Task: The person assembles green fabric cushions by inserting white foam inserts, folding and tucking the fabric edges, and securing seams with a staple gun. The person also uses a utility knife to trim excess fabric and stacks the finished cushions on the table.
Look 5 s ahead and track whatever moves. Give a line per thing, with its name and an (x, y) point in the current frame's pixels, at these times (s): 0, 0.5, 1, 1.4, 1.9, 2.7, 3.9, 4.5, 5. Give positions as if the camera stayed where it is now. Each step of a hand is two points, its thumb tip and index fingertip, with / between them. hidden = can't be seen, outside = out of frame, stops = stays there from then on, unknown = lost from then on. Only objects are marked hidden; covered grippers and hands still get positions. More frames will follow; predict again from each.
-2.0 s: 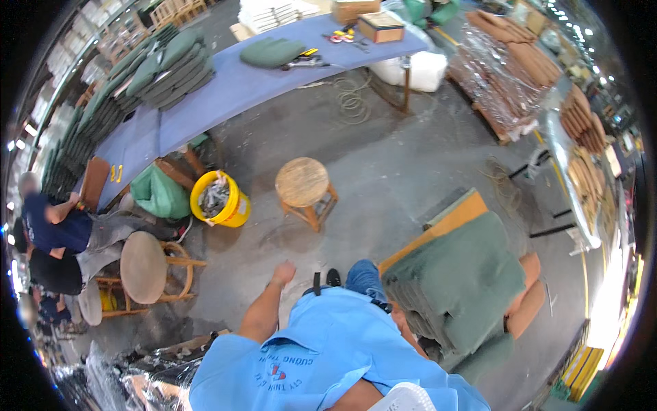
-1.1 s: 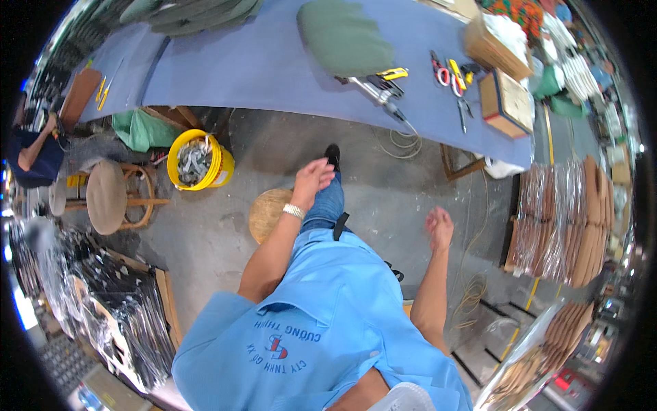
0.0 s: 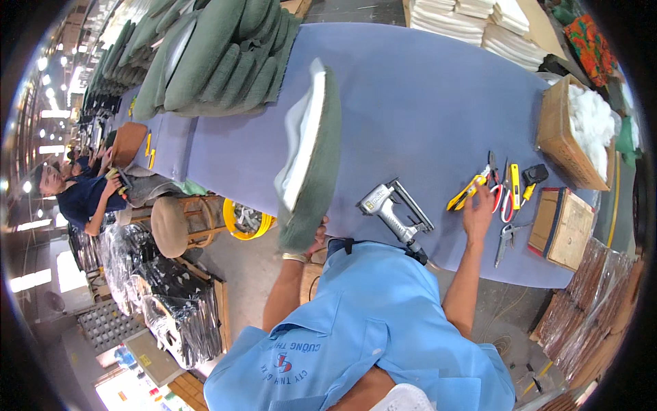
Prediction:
green fabric cushion with white foam insert: (311, 159) (336, 174) (321, 215) (335, 210) (345, 204) (359, 206) (323, 190) (325, 194) (343, 177)
left hand: (299, 211)/(319, 206) (329, 218)/(341, 219) (309, 233)/(319, 234) (336, 198)/(329, 166) (371, 157)/(366, 139) (388, 151)/(388, 138) (272, 188)/(308, 187) (277, 205)/(310, 203) (299, 207)/(300, 199)
right hand: (471, 197)/(478, 181) (353, 159)/(367, 134) (348, 156)/(353, 120) (369, 146)/(374, 153) (370, 138)/(371, 141) (390, 131)/(389, 138) (402, 112)/(407, 81) (314, 198)/(317, 192) (297, 189)/(304, 182)

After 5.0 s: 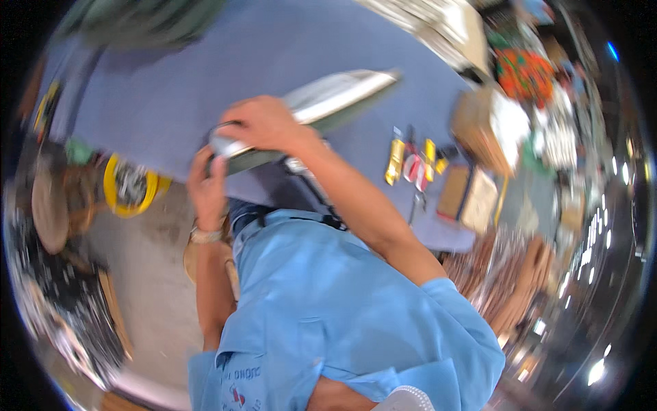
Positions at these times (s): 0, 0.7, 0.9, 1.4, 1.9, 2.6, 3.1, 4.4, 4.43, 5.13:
green fabric cushion with white foam insert: (310, 115) (297, 110) (296, 110) (303, 113) (291, 111) (297, 112) (319, 105) (311, 108) (311, 108) (302, 111)
yellow utility knife: (394, 158) (384, 157) (396, 155) (360, 191) (279, 152) (237, 154) (242, 151) (238, 160) (238, 161) (252, 156)
left hand: (218, 157)/(217, 148) (203, 152)/(204, 140) (209, 146)/(208, 131) (227, 136)/(222, 132) (241, 127)/(229, 137) (245, 131)/(242, 139) (236, 130)/(226, 140) (230, 135)/(214, 148) (231, 135)/(215, 148) (242, 129)/(240, 141)
right hand: (223, 132)/(229, 125) (377, 163)/(389, 160) (379, 159)/(386, 159) (349, 185)/(354, 178) (277, 163)/(283, 147) (235, 170)/(258, 148) (233, 170)/(257, 149) (233, 179)/(247, 162) (234, 179)/(247, 162) (253, 172)/(269, 154)

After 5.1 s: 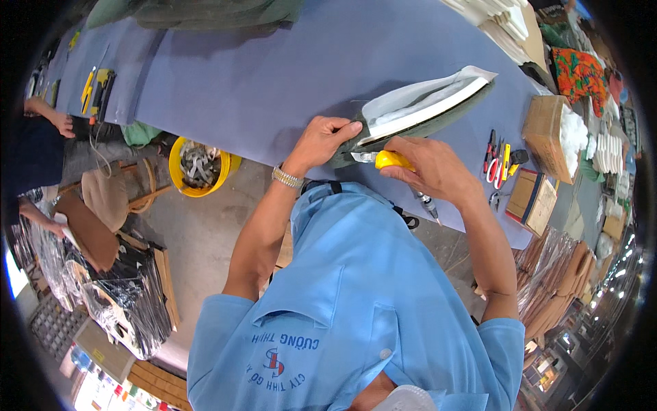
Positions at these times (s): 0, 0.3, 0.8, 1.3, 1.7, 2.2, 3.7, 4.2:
green fabric cushion with white foam insert: (416, 113) (418, 117) (419, 121) (420, 122) (420, 121) (421, 124) (418, 98) (430, 104)
yellow utility knife: (388, 159) (386, 161) (382, 167) (382, 167) (380, 166) (381, 168) (456, 153) (469, 172)
left hand: (358, 125)/(350, 136) (364, 129)/(360, 137) (367, 137)/(362, 144) (368, 138)/(363, 146) (366, 137)/(363, 146) (365, 144)/(360, 150) (351, 136)/(348, 104) (358, 85)/(358, 48)
right hand: (383, 172)/(393, 155) (382, 173)/(395, 156) (377, 177)/(391, 161) (377, 176)/(393, 160) (376, 175)/(391, 159) (376, 179)/(388, 160) (450, 148)/(449, 151) (436, 157)/(441, 153)

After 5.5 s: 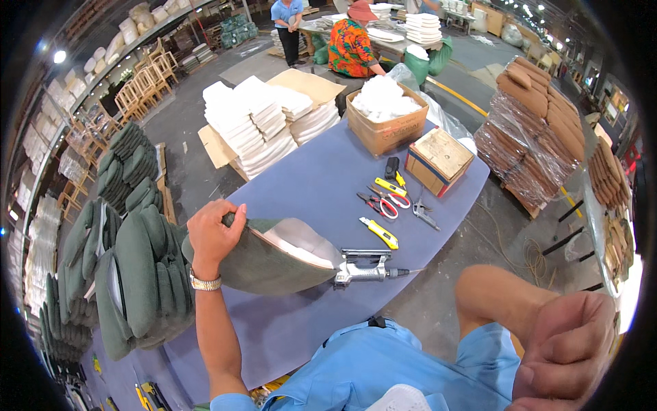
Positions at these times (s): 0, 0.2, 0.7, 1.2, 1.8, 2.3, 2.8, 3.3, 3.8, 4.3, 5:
green fabric cushion with white foam insert: (269, 257) (263, 269) (231, 318) (243, 337) (260, 342) (255, 341) (259, 342) (260, 344) (263, 346) (262, 346) (267, 343)
left hand: (239, 208)/(231, 216) (235, 233)/(226, 242) (188, 316)/(200, 316) (201, 357)/(220, 349) (231, 377)/(245, 361) (230, 374)/(242, 362) (238, 366)/(249, 369) (238, 367)/(250, 369) (241, 372)/(250, 371) (244, 373)/(252, 372) (257, 370)/(253, 375)

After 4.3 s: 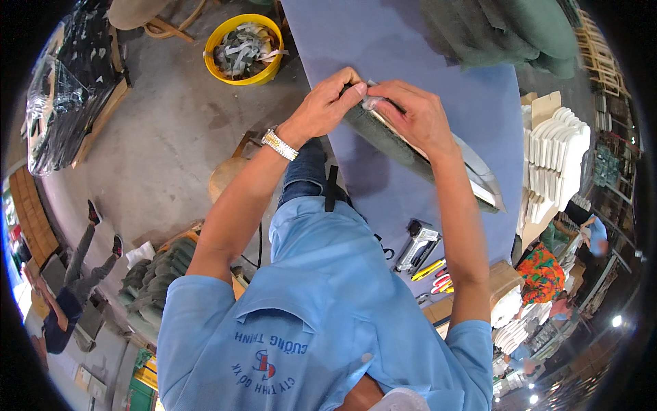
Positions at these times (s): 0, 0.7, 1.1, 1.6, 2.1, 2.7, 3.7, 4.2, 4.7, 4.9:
green fabric cushion with white foam insert: (416, 154) (414, 159) (407, 180) (391, 178) (404, 179) (419, 186) (420, 186) (411, 180) (401, 183) (405, 181)
left hand: (363, 87)/(356, 93) (367, 116)/(353, 98) (342, 131)/(335, 110) (324, 133)/(315, 119) (339, 120)/(332, 109) (320, 130)/(310, 117) (317, 131)/(306, 116) (306, 138)/(297, 125) (300, 146)/(293, 132) (300, 139)/(303, 122)
right hand: (375, 101)/(376, 94) (365, 105)/(367, 97) (365, 137)/(366, 109) (342, 129)/(342, 118) (357, 129)/(356, 113) (330, 129)/(332, 116) (322, 130)/(328, 118) (313, 138)/(324, 129) (312, 145)/(312, 136) (323, 135)/(329, 130)

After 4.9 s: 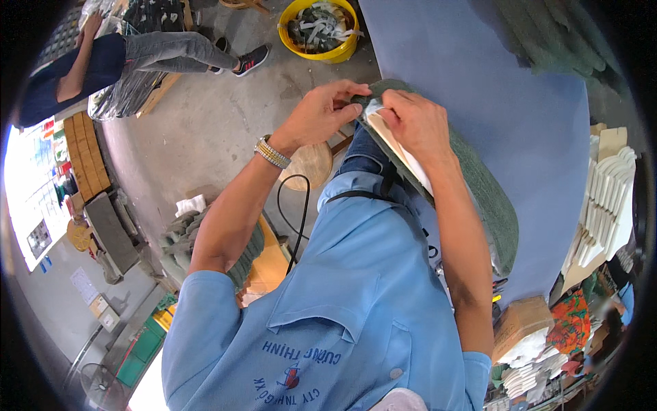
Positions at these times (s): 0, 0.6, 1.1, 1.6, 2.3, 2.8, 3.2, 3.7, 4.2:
green fabric cushion with white foam insert: (460, 175) (459, 155) (456, 152) (451, 171) (469, 174) (467, 174) (461, 172) (466, 177) (462, 171)
left hand: (360, 111)/(365, 96) (393, 92)/(399, 70) (392, 92)/(397, 71) (383, 102)/(381, 86) (373, 105)/(371, 90) (374, 110)/(369, 96) (365, 106)/(367, 101) (370, 100)/(363, 100) (367, 80)/(353, 76)
right hand: (383, 111)/(390, 107) (415, 89)/(412, 77) (410, 86)/(410, 81) (399, 104)/(402, 88) (379, 111)/(381, 104) (383, 109)/(390, 98) (383, 110)/(386, 101) (385, 109)/(393, 102) (395, 101)/(405, 84)

